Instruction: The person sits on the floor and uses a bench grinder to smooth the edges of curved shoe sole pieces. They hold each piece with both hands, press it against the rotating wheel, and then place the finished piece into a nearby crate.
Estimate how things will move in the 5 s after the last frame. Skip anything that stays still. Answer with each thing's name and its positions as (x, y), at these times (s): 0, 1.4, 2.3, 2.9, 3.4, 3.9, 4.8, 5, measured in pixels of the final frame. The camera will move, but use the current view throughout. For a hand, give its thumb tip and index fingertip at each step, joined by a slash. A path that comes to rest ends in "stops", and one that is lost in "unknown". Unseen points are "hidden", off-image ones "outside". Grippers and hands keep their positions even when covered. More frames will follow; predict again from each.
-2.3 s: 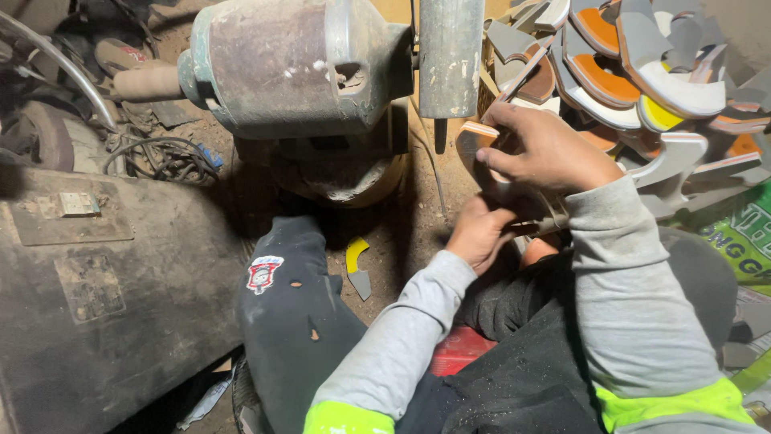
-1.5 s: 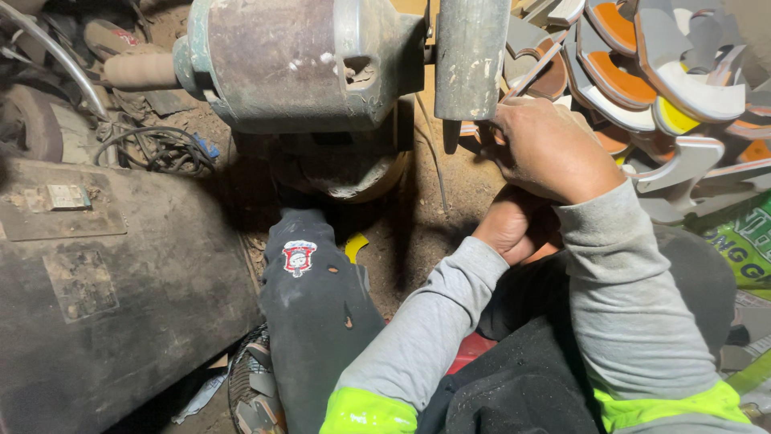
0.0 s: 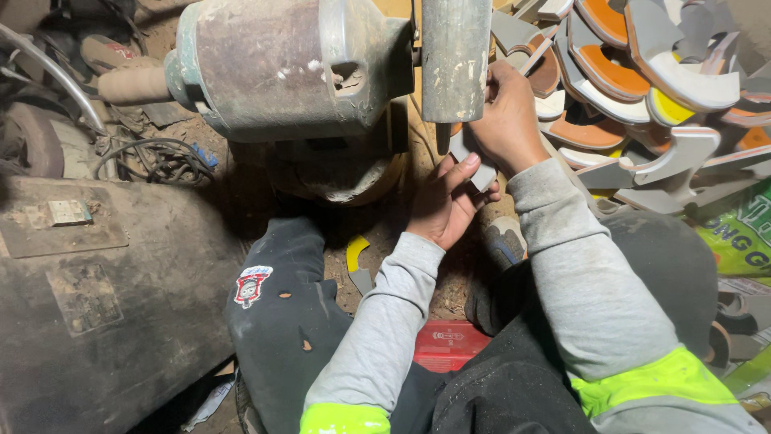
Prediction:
left hand: (472, 158)/(477, 154) (484, 202)/(479, 194) (560, 175)/(556, 160) (500, 188)/(509, 188) (467, 155)/(471, 154) (532, 205)/(540, 198) (477, 199)/(479, 199) (496, 192)/(506, 198)
right hand: (458, 90)/(473, 86) (484, 152)/(481, 145) (477, 146)/(499, 126) (462, 118)/(480, 107) (454, 77)/(467, 71) (472, 138)/(484, 114) (485, 135)/(483, 131) (470, 129)/(483, 118)

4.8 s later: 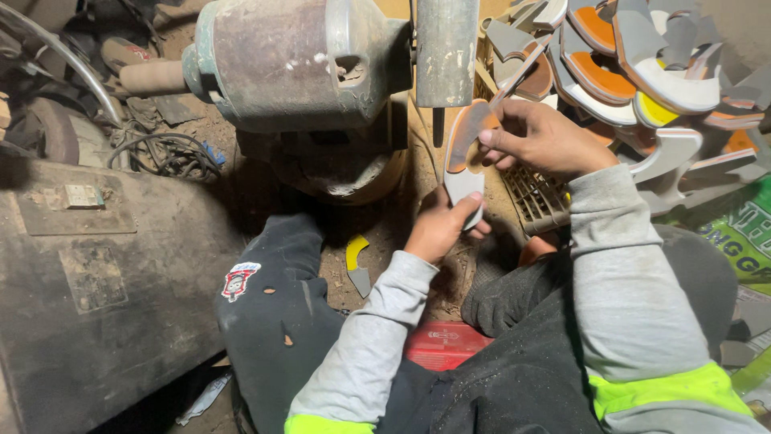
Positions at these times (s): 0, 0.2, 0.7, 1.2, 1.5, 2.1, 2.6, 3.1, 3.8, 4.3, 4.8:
curved grey and orange sole piece: (463, 152) (463, 155) (460, 147) (461, 142) (461, 137) (464, 185) (450, 171) (461, 160) (461, 153) (455, 142) (455, 140)
left hand: (474, 199)/(476, 200) (492, 191)/(501, 198) (476, 177)/(487, 176) (471, 165)/(480, 169) (470, 154)/(481, 160) (469, 234)/(459, 228) (438, 216)/(420, 196) (462, 216)/(454, 201) (462, 207)/(455, 199) (449, 180)/(445, 171) (446, 176)/(437, 169)
right hand: (481, 135)/(480, 133) (467, 129)/(480, 119) (463, 116)/(479, 98) (462, 104)/(483, 94) (456, 95)/(477, 77) (479, 178)/(477, 166) (490, 186)/(487, 175) (486, 171)/(480, 140) (479, 152)/(493, 118) (470, 130)/(487, 84) (466, 128)/(491, 80)

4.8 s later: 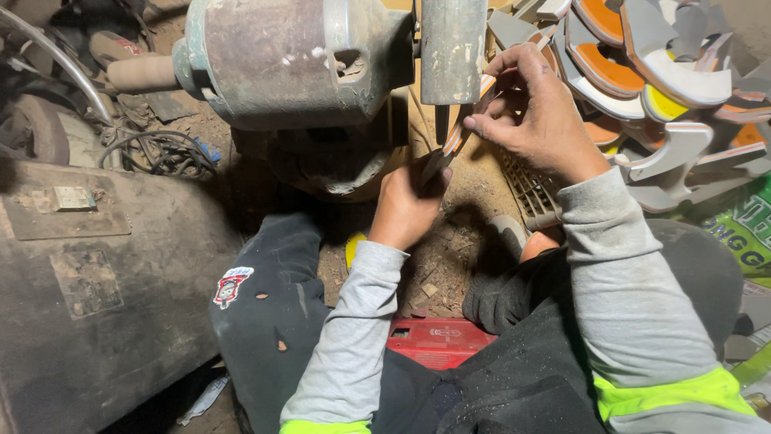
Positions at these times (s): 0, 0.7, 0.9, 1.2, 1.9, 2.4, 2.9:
curved grey and orange sole piece: (457, 136) (445, 149) (440, 155) (431, 166) (454, 139) (441, 152) (430, 166)
left hand: (448, 173)/(439, 166) (428, 183)/(424, 172) (416, 188)/(419, 181) (401, 201)/(405, 202) (449, 175)/(439, 167) (417, 187)/(424, 172) (401, 197)/(401, 203)
right hand: (469, 124)/(494, 74) (460, 130)/(483, 90) (457, 135)/(480, 102) (450, 154)/(472, 128) (465, 119)/(488, 70) (459, 129)/(482, 91) (449, 152)/(474, 123)

